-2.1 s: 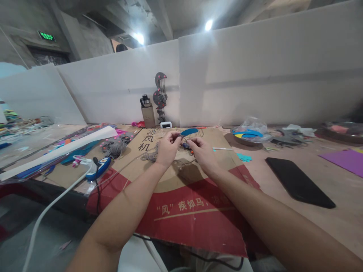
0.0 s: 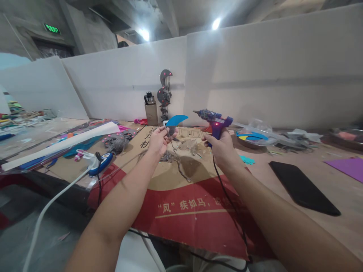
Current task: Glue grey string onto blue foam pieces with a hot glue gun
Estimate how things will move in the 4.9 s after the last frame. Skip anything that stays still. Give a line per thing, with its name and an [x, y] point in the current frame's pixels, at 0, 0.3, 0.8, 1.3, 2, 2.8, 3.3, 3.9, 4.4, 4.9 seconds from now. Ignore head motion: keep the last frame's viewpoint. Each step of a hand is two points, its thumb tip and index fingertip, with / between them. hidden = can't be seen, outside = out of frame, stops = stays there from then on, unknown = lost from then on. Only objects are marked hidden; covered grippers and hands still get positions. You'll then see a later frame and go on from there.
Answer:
blue foam crescent partly wrapped in string: [175, 122] [176, 122] [182, 123] [183, 123] [183, 123] [183, 123] [177, 121] [182, 122] [180, 122] [179, 121]
blue hot glue gun: [215, 121] [198, 127] [196, 130] [194, 131] [195, 132] [195, 132] [199, 129] [197, 131] stops
right hand: [205, 134]/[208, 128] [195, 136]/[195, 132] [193, 139]/[193, 130] [192, 140]/[191, 134] [191, 140]/[191, 133] [191, 140]/[191, 134] [194, 138]/[193, 133] stops

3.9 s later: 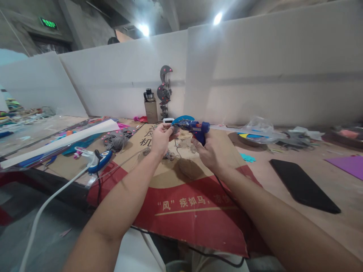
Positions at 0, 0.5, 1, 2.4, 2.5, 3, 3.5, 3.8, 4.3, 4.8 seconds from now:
blue foam crescent partly wrapped in string: [181, 119] [180, 119] [178, 118] [183, 121] [182, 121] [181, 124] [193, 127] stops
blue hot glue gun: [197, 128] [196, 130] [196, 129] [198, 143] [199, 144] [197, 144] hidden hidden hidden [201, 146]
grey string: [178, 154] [178, 154] [178, 155] [180, 160] [180, 159] [180, 159] [183, 159] stops
left hand: [175, 125]/[173, 125] [174, 125]/[172, 125] [173, 124]/[170, 124] [177, 126]/[174, 125] [176, 126]/[173, 125] [176, 128]/[173, 128] [186, 134]/[186, 130] [186, 132]/[184, 131] stops
right hand: [193, 137]/[192, 129] [192, 138]/[193, 131] [194, 138]/[195, 131] [198, 145]/[202, 149] [198, 145]/[204, 149] [198, 142]/[201, 144] [187, 138]/[193, 135] [187, 138]/[189, 135] [190, 139]/[186, 134] [191, 140]/[185, 133]

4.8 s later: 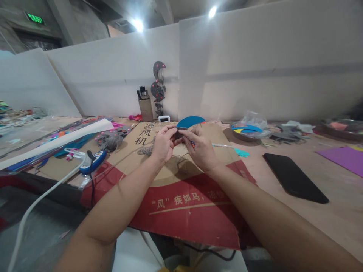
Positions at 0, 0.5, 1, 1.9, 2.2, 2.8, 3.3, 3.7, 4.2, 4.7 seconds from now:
blue foam crescent partly wrapped in string: [189, 123] [191, 124] [190, 124] [191, 125] [191, 125] [192, 125] [191, 124] [190, 124] [194, 125] [182, 127]
left hand: [177, 128]/[176, 127] [178, 128]/[178, 127] [179, 127]/[177, 128] [178, 127]/[178, 128] [178, 127]/[178, 128] [180, 127]/[179, 129] [180, 127]/[182, 129] [179, 127]/[182, 129] [190, 138]/[181, 131] [185, 136]/[185, 136]
right hand: [185, 138]/[178, 131] [186, 136]/[180, 132] [185, 137]/[180, 132] [192, 129]/[193, 133] [191, 129]/[192, 133] [192, 129]/[192, 134] [189, 130]/[191, 134] [190, 130]/[191, 134] [194, 130]/[193, 133] [187, 135]/[186, 135]

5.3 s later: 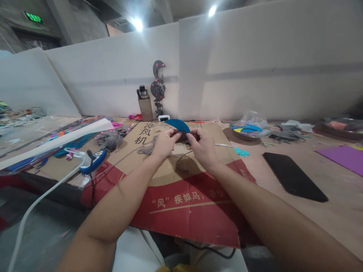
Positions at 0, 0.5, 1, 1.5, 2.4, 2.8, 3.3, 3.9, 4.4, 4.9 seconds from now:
blue foam crescent partly wrapped in string: [179, 126] [180, 124] [167, 121] [159, 118] [169, 126] [172, 127] [171, 127] [170, 125] stops
blue hot glue gun: [192, 144] [192, 144] [192, 144] [186, 140] [197, 132] [202, 128] [202, 125] [190, 130] [189, 133] [188, 134]
grey string: [180, 159] [179, 158] [172, 155] [163, 152] [170, 160] [172, 161] [172, 161] [170, 153] stops
left hand: [184, 134]/[185, 134] [181, 129]/[180, 132] [170, 126]/[169, 129] [161, 123]/[161, 125] [172, 129]/[171, 133] [174, 131]/[173, 135] [173, 131]/[172, 134] stops
right hand: [189, 133]/[187, 135] [187, 132]/[188, 135] [181, 139]/[179, 143] [186, 137]/[187, 141] [196, 144]/[196, 139] [198, 140]/[197, 135] [197, 137]/[196, 133] [188, 140]/[188, 136] [187, 142]/[187, 137] [186, 143]/[186, 138]

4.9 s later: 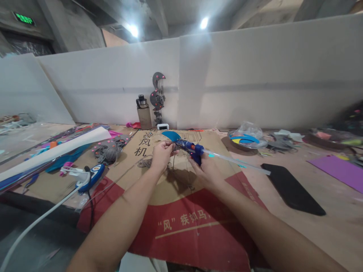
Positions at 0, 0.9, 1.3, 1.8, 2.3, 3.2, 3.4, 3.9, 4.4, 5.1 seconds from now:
blue foam crescent partly wrapped in string: [172, 137] [171, 136] [169, 135] [173, 136] [183, 141] [182, 141] [182, 140] [182, 140] [181, 141] [187, 141]
grey string: [173, 168] [173, 167] [172, 166] [175, 172] [174, 168] [175, 166] [174, 166] [176, 167] [177, 168] [185, 172]
left hand: [176, 143]/[173, 145] [173, 141]/[171, 142] [172, 140]/[169, 141] [174, 141]/[172, 142] [178, 146]/[180, 145] [183, 146]/[181, 147] [182, 146]/[181, 147] [182, 146]/[180, 147] [180, 146]/[181, 147] [190, 154]/[187, 148]
right hand: [190, 157]/[189, 151] [192, 155]/[192, 149] [193, 154]/[193, 147] [195, 154]/[195, 155] [184, 148]/[189, 146] [193, 145]/[192, 147] [193, 146]/[193, 148] [193, 146]/[191, 147] [190, 147]/[191, 150] [188, 150]/[186, 152]

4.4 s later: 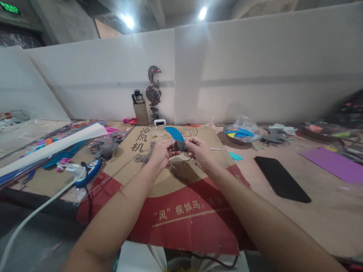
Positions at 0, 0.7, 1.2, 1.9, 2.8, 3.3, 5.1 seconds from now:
blue foam crescent partly wrapped in string: [176, 135] [181, 136] [187, 137] [183, 135] [184, 134] [173, 129] [173, 129]
blue hot glue gun: hidden hidden hidden hidden hidden [188, 149] [186, 140]
grey string: [172, 162] [180, 165] [180, 163] [181, 158] [183, 159] [178, 158] [177, 158]
left hand: [175, 140]/[176, 142] [185, 148]/[182, 142] [182, 143]/[179, 143] [176, 139]/[172, 139] [178, 139]/[174, 140] [168, 135]/[166, 135] [167, 137]/[164, 136]
right hand: [185, 142]/[186, 145] [182, 144]/[181, 146] [183, 144]/[183, 146] [187, 140]/[187, 140] [187, 141]/[189, 139] [189, 144]/[193, 145] [183, 149]/[184, 139]

